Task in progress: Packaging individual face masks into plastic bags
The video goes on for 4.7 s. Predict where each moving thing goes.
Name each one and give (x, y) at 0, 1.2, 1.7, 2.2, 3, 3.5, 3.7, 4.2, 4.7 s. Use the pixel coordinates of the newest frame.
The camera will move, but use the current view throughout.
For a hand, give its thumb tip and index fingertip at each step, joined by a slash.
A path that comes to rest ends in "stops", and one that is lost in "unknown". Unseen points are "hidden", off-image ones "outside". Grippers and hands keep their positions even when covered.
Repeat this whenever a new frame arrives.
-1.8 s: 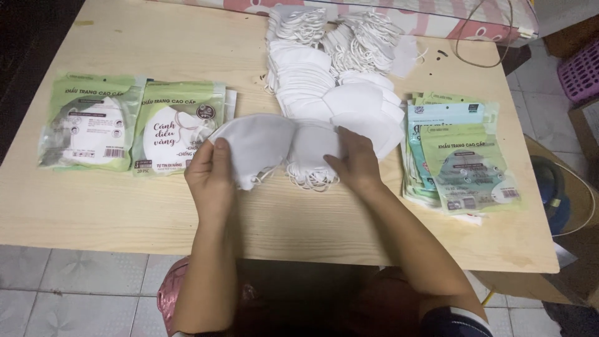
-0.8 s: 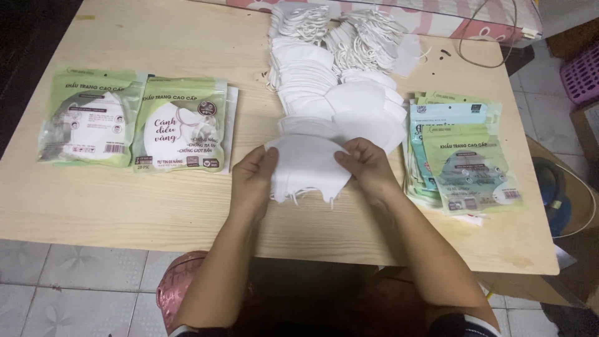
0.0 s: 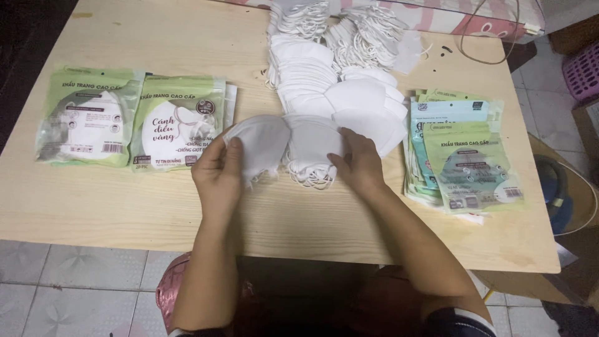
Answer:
stack of white face masks: (256, 145) (304, 168) (247, 141) (248, 142) (302, 168) (306, 171) (307, 172) (299, 167) (302, 165)
white folded face mask: (314, 140) (309, 168) hidden hidden hidden hidden hidden hidden hidden
white folded face mask: hidden (308, 127) (312, 142) (318, 145) (310, 166) hidden hidden hidden hidden
left hand: (236, 141)/(235, 129) (280, 154)/(282, 142) (211, 140)/(210, 128) (213, 140)/(211, 128) (273, 151)/(274, 140) (270, 149)/(276, 142) (284, 153)/(284, 143) (262, 143)/(271, 137) (263, 143)/(271, 138)
right hand: (331, 155)/(341, 131) (333, 158)/(335, 155) (327, 151)/(336, 129) (336, 145)/(340, 135) (331, 154)/(332, 147) (328, 159)/(329, 151) (330, 160)/(331, 153) (335, 157)/(338, 150) (346, 153)/(341, 148)

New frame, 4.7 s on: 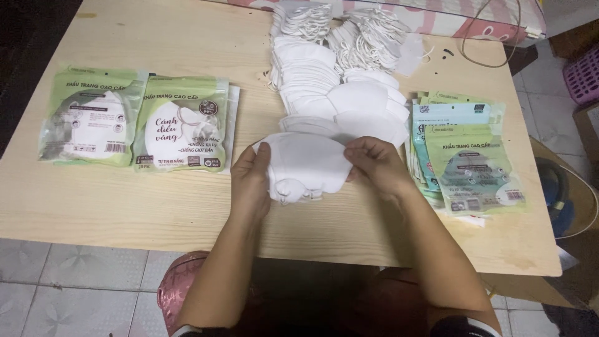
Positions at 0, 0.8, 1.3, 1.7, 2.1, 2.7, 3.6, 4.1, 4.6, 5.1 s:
stack of white face masks: (304, 166) (312, 169) (249, 140) (255, 141) (276, 155) (247, 140) (246, 143) (299, 166) (253, 142) (246, 140)
white folded face mask: hidden (310, 127) (313, 142) (319, 144) (319, 152) hidden hidden hidden hidden hidden
white folded face mask: hidden hidden hidden hidden hidden (310, 144) (332, 140) (310, 167) hidden hidden
white folded face mask: hidden hidden hidden hidden hidden hidden hidden (309, 127) (314, 146) (321, 143)
left hand: (266, 143)/(273, 139) (303, 167)/(269, 125) (234, 146)/(229, 130) (244, 147)/(243, 132) (271, 149)/(269, 137) (235, 143)/(239, 132) (237, 144)/(238, 133) (279, 150)/(284, 145) (240, 144)/(242, 132) (231, 144)/(233, 132)
right hand: (348, 155)/(344, 149) (346, 147)/(341, 148) (327, 160)/(337, 133) (335, 146)/(339, 139) (342, 146)/(345, 142) (325, 158)/(334, 139) (358, 139)/(360, 132) (330, 156)/(328, 152) (330, 156)/(336, 139) (348, 142)/(355, 135)

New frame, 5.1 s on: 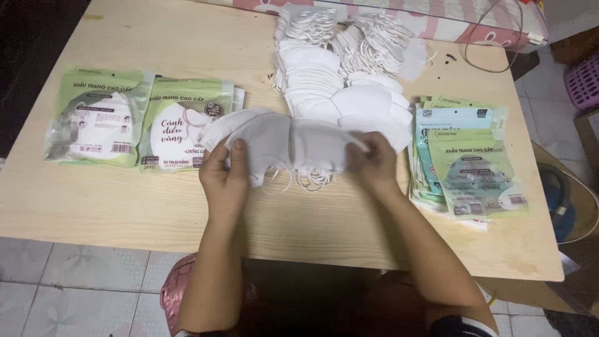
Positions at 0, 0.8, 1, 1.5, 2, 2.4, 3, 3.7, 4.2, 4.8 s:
stack of white face masks: (253, 140) (319, 179) (327, 200) (350, 195) (352, 202) (356, 207) (360, 216) (343, 196) (349, 201) (325, 216)
left hand: (239, 144)/(240, 133) (299, 165)/(289, 139) (318, 182)/(303, 151) (323, 178)/(328, 174) (320, 191)/(329, 181) (324, 197)/(332, 189) (339, 199)/(344, 195) (325, 187)/(325, 173) (341, 195)/(322, 166) (309, 175)/(318, 182)
right hand: (353, 144)/(359, 138) (362, 182)/(353, 162) (353, 203)/(351, 183) (353, 207)/(363, 178) (350, 213)/(359, 184) (347, 211)/(357, 189) (347, 216)/(352, 199) (384, 186)/(372, 168) (352, 200)/(351, 190) (330, 239)/(327, 204)

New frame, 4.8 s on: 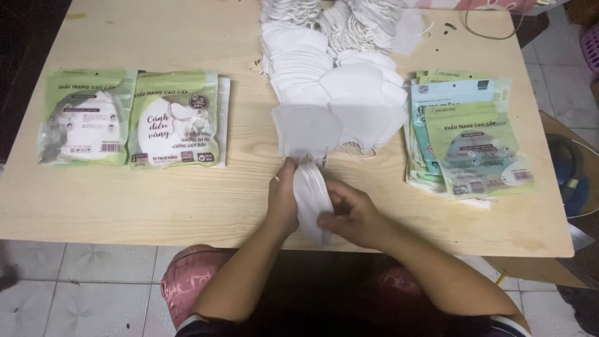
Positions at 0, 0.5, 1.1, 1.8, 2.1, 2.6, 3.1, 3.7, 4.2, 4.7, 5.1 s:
left hand: (296, 160)/(306, 167) (297, 158)/(322, 159) (297, 158)/(321, 163) (299, 157)/(321, 164) (299, 160)/(316, 167) (299, 157)/(316, 166) (299, 161)/(315, 169) stops
right hand: (317, 223)/(313, 188) (330, 195)/(324, 162) (321, 209)/(313, 192) (324, 208)/(319, 191) (336, 197)/(324, 183) (339, 195)/(328, 175) (329, 205)/(321, 182) (333, 202)/(326, 180) (326, 205)/(324, 184) (324, 208)/(323, 188) (331, 199)/(321, 185)

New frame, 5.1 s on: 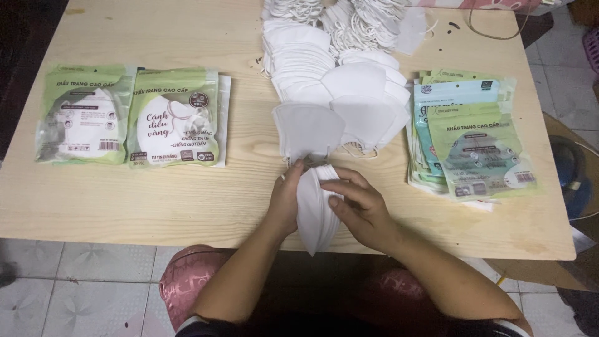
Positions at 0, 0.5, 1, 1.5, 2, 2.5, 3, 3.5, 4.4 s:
stack of white face masks: (318, 207) (319, 206) (317, 209) (339, 170) (348, 176) (218, 121) (146, 125) (140, 128) (384, 143)
green plastic mask bag: (481, 151) (481, 151) (481, 151) (481, 151) (481, 151) (476, 149) (453, 147) (262, 177) (288, 169)
left hand: (303, 154)/(314, 170) (305, 149)/(316, 169) (324, 167)/(323, 172) (340, 193)/(339, 173) (326, 186)/(324, 172) (237, 145)/(227, 124) (170, 150)/(171, 130) (167, 149)/(166, 141) (333, 187)/(309, 145)
right hand: (332, 198)/(323, 183) (324, 213)/(325, 184) (330, 202)/(324, 178) (368, 180)/(374, 162) (355, 191)/(357, 170) (441, 206)/(456, 181) (460, 187)/(449, 164) (258, 145)/(278, 107) (382, 149)/(386, 131)

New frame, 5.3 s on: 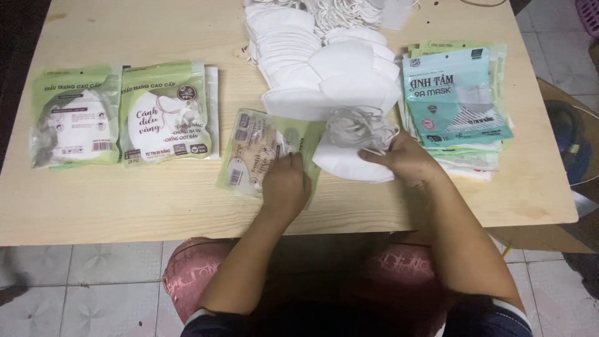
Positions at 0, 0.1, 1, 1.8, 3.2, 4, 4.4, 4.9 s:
stack of white face masks: (356, 145) (351, 148) (320, 173) (293, 184) (297, 226) (223, 186) (198, 190) (67, 120)
green plastic mask bag: (271, 154) (270, 154) (271, 167) (274, 176) (292, 220) (193, 168) (167, 174) (38, 111)
left hand: (301, 175)/(296, 157) (304, 178)/(300, 162) (287, 173)/(286, 155) (312, 190)/(316, 163) (294, 181)/(296, 180) (153, 181)/(162, 178) (105, 191)/(118, 188) (69, 231)/(33, 233)
right hand: (358, 154)/(357, 131) (354, 156)/(352, 135) (328, 178)/(318, 164) (303, 192)/(294, 181) (316, 208)/(294, 192) (276, 183)/(285, 157) (219, 187)/(215, 158) (50, 110)/(131, 91)

